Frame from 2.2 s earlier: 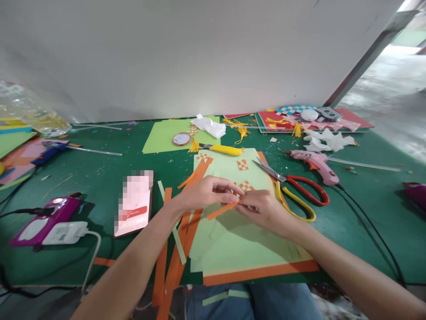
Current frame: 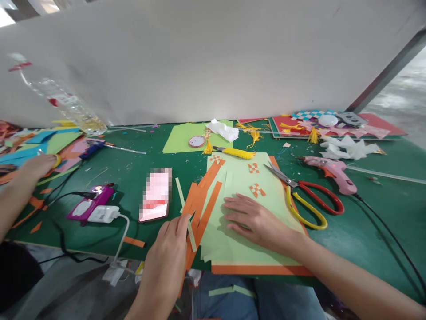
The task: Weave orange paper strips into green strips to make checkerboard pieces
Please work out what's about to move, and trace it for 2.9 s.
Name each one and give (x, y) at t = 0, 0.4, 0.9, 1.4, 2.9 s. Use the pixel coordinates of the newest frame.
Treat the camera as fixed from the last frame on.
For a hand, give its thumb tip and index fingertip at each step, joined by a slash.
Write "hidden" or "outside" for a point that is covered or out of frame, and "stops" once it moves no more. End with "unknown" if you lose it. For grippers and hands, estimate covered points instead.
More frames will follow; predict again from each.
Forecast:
pair of long orange paper strips: (189, 213) (190, 207) (186, 228) stops
left hand: (176, 236)/(189, 218) (198, 236)/(202, 223) (218, 272)/(224, 264) (220, 252)/(229, 247) (210, 175)/(211, 179)
right hand: (230, 226)/(225, 221) (234, 215)/(227, 211) (236, 212)/(227, 209) stops

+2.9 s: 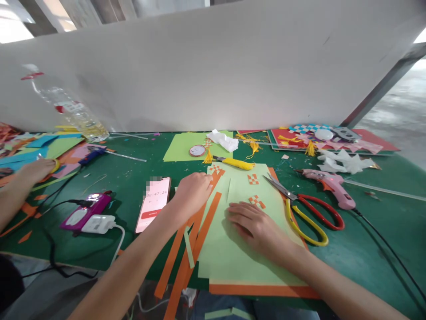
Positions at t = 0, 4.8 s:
left hand: (211, 185)/(211, 190) (214, 180)/(219, 171)

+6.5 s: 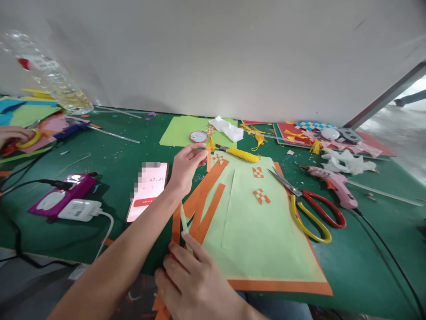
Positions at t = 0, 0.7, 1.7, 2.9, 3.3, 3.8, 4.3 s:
pair of long orange paper strips: (180, 238) (239, 223) (271, 178) (288, 176) (281, 179) (293, 170) (300, 175)
small orange paper scrap: (209, 160) (209, 161) hidden (119, 251) hidden hidden hidden
left hand: (211, 152)/(207, 147) (211, 153)/(207, 148) (214, 164)/(217, 162) (180, 188)/(182, 185) (210, 175)/(209, 183) (206, 176)/(211, 182) (171, 239)/(178, 235)
right hand: (162, 283)/(159, 272) (260, 204)/(245, 202) (294, 167)/(286, 156) (312, 171)/(305, 157) (303, 172)/(296, 159) (335, 170)/(339, 154) (334, 168)/(335, 157)

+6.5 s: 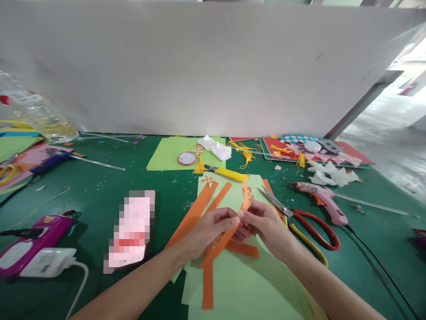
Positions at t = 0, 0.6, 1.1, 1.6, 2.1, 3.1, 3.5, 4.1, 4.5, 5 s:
pair of long orange paper strips: (233, 228) (228, 222) (228, 225) (228, 228) (230, 225) (226, 228) (229, 225) (227, 228) (228, 228) (222, 241)
left hand: (242, 218)/(242, 228) (235, 211)/(235, 230) (234, 212)/(239, 231) (237, 217)/(237, 236) (235, 218)/(236, 235) (237, 217)/(238, 231) (243, 226)/(243, 229) (241, 219)/(241, 231) stops
right hand: (236, 211)/(242, 220) (236, 211)/(229, 212) (237, 209)/(227, 212) (240, 207)/(233, 209) (242, 208)/(240, 216) (236, 217)/(242, 226) (235, 214)/(241, 223) (238, 209)/(242, 219) (235, 213)/(241, 222) (237, 211)/(237, 221)

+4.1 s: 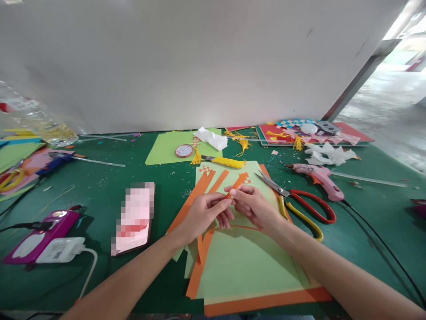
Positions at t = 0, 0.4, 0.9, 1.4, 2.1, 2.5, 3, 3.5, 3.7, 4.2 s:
pair of long orange paper strips: (221, 208) (222, 208) (217, 220) (216, 222) (214, 226) (214, 226) (214, 228) stops
left hand: (233, 199)/(235, 211) (235, 200)/(236, 211) (235, 200)/(236, 212) (234, 200)/(235, 213) (233, 201)/(236, 215) stops
right hand: (230, 189)/(235, 200) (228, 193)/(235, 202) (229, 191)/(231, 201) (229, 191)/(228, 202) (228, 191)/(233, 204) (229, 191)/(236, 205) (232, 188)/(246, 206) (230, 191)/(234, 205) (230, 191)/(237, 207) (232, 187)/(225, 195)

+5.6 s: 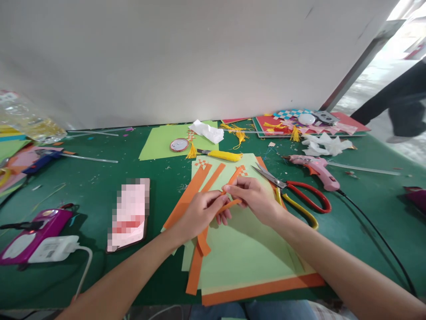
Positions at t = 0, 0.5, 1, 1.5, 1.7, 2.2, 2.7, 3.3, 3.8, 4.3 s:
right hand: (223, 186)/(233, 197) (224, 185)/(233, 197) (223, 186)/(232, 196) (223, 183)/(232, 195) (223, 184)/(231, 194) (223, 187)/(230, 195) (227, 183)/(234, 189) (224, 187)/(232, 194) (232, 175)/(238, 181) (236, 172)/(249, 184)

